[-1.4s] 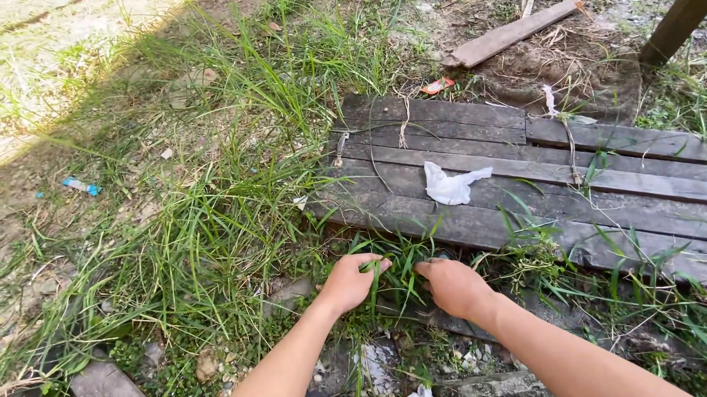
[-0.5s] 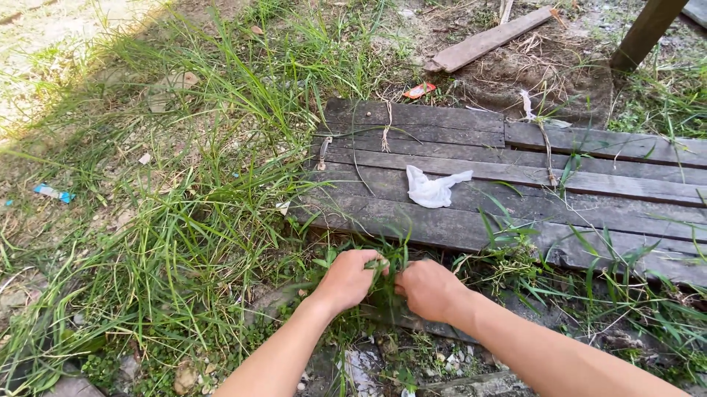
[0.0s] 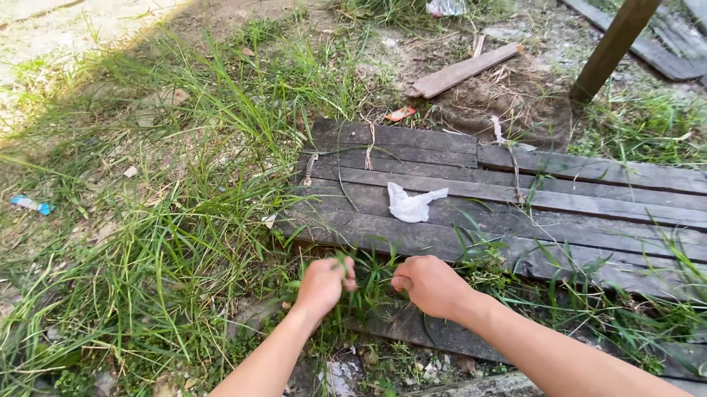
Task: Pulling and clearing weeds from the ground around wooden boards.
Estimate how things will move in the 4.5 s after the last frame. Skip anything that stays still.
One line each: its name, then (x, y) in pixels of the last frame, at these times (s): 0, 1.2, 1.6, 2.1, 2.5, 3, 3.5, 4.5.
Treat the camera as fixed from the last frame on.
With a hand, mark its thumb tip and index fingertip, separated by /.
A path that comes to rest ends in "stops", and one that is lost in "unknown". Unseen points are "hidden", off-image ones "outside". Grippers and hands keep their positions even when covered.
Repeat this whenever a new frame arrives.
bunch of leafy green weeds: (370, 278) (368, 288) (368, 286) (372, 290) (371, 287) (371, 291) (381, 230) (343, 273)
left hand: (353, 262)/(354, 279) (353, 310)/(362, 306) (360, 306)/(362, 298) (349, 305)/(357, 297) (352, 305)/(356, 293) (348, 317)/(349, 317) (368, 238)/(367, 245) (336, 308)/(321, 286)
right hand: (399, 283)/(401, 287) (387, 301)/(375, 283) (390, 293)/(389, 283) (392, 290)/(386, 280) (388, 295)/(392, 297) (384, 299)/(387, 301) (387, 235)/(392, 240) (353, 316)/(359, 280)

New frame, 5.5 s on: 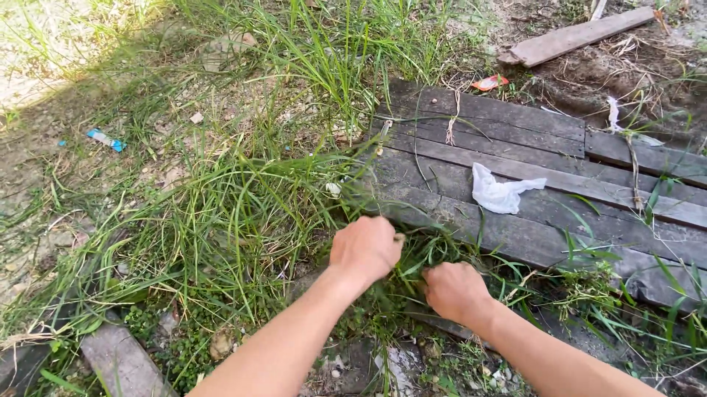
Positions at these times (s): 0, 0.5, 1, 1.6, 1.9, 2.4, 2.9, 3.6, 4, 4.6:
bunch of leafy green weeds: (411, 254) (386, 267) (384, 285) (385, 267) (392, 246) (387, 296) (391, 282) (395, 308) (396, 305) (382, 252)
left hand: (397, 237)/(382, 247) (375, 299)/(365, 248) (376, 324)/(346, 300) (338, 278)/(352, 276) (396, 258)/(374, 253) (366, 315)/(360, 309) (361, 289)/(364, 294) (357, 327)/(380, 314) (372, 312)/(383, 306) (368, 271)/(366, 264)
right hand: (430, 287)/(437, 289) (390, 299)/(393, 246) (413, 293)/(399, 278) (418, 270)/(415, 263) (402, 262)/(403, 244) (406, 303)/(401, 287) (403, 284)/(396, 275) (413, 316)/(400, 288) (418, 310)/(409, 302) (423, 308)/(401, 257)

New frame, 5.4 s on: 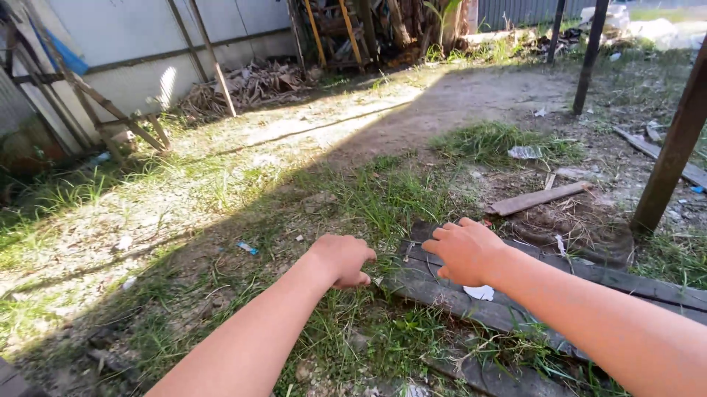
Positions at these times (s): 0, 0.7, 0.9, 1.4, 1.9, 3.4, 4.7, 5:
left hand: (367, 283)/(373, 259) (356, 313)/(362, 300) (357, 330)/(362, 321) (363, 351)/(368, 344) (370, 348)/(377, 334) (383, 370)/(390, 351) (405, 322)/(404, 312) (407, 319)/(402, 317)
right hand: (441, 278)/(427, 247) (439, 298)/(428, 279) (430, 312)/(416, 295) (408, 348)/(393, 334) (411, 357)/(402, 354) (417, 368)/(395, 351) (413, 341)/(409, 349) (416, 329)/(412, 343)

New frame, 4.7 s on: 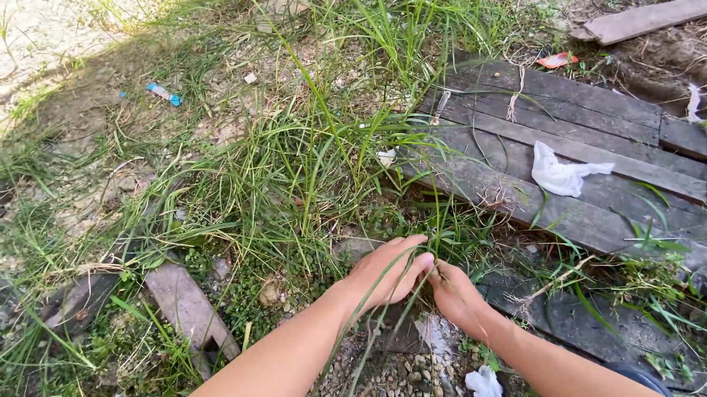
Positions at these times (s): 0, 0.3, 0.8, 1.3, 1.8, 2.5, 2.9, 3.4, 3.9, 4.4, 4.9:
bunch of leafy green weeds: (436, 251) (433, 245) (445, 245) (437, 233) (434, 219) (426, 214) (409, 205) (437, 183) (380, 266) stops
left hand: (426, 263)/(422, 237) (427, 251)/(415, 239) (438, 272)/(429, 256) (434, 251)/(430, 258) (391, 241)/(390, 225) (434, 202)/(414, 207) (400, 203)/(399, 196) (385, 238)/(388, 188) (349, 283)/(353, 223) (351, 301)/(348, 256) (354, 288)/(352, 253)
right hand: (426, 268)/(419, 275) (433, 252)/(425, 271) (454, 251)/(442, 264) (466, 199)/(456, 222) (452, 204)/(443, 203) (408, 231)/(404, 212) (406, 209)/(400, 186) (440, 171)/(434, 170) (409, 266)/(412, 201) (403, 285)/(391, 236) (403, 281)/(393, 260)

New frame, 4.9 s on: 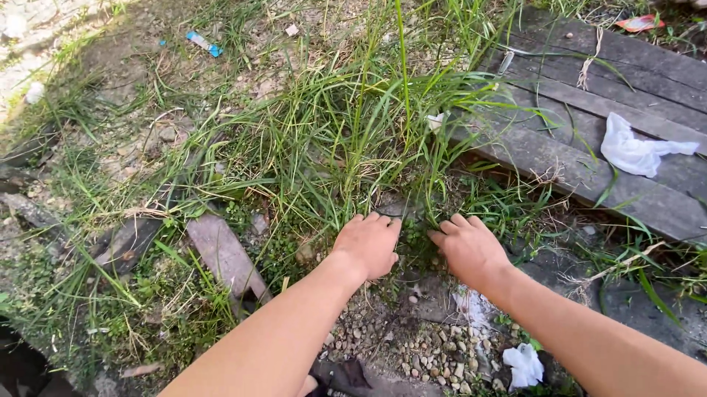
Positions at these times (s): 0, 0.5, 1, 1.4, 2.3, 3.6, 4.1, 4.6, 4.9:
bunch of leafy green weeds: (416, 240) (416, 240) (413, 238) (402, 248) (419, 225) (412, 245) (404, 249) (422, 230) (425, 190)
left hand: (393, 258)/(393, 223) (396, 262)/(394, 230) (391, 260)/(394, 230) (385, 284)/(385, 252) (388, 293)/(376, 268) (403, 277)/(372, 270) (377, 270)/(376, 270) (406, 244)/(399, 248) (406, 195)/(405, 193)
right hand: (444, 256)/(435, 233) (453, 244)/(446, 238) (435, 246)/(424, 232) (428, 266)/(406, 247) (448, 215)/(434, 207) (440, 246)/(421, 236) (426, 292)/(405, 263) (444, 243)/(431, 234) (430, 191)/(424, 185)

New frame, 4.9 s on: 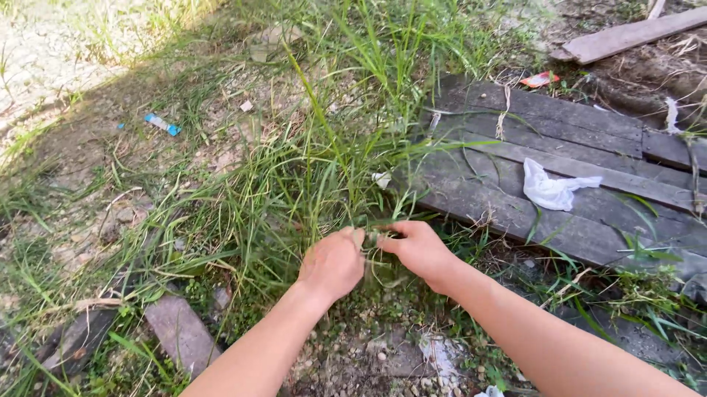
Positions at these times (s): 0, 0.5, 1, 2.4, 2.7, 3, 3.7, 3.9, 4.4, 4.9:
bunch of leafy green weeds: (373, 243) (432, 180) (647, 134) (658, 201) stops
small tuft of grass with roots: hidden hidden hidden (467, 238) (463, 253) (466, 257) (473, 257) (487, 245) (565, 176) (546, 188)
left hand: (357, 249)/(357, 247) (423, 180)/(426, 167) (495, 151)/(505, 94) (453, 270)/(454, 238) (451, 269)/(448, 262) (457, 270)/(446, 263) (448, 259)/(450, 259) (480, 246)/(468, 253) (534, 184)/(516, 163) (483, 202)/(478, 176)
right hand: (378, 243)/(373, 237) (443, 156)/(436, 153) (659, 110)/(659, 105) (467, 278)/(467, 252) (465, 274)/(472, 266) (469, 272)/(472, 267) (479, 266)/(479, 259) (486, 260)/(483, 254) (561, 177)/(553, 178) (568, 206)/(611, 161)

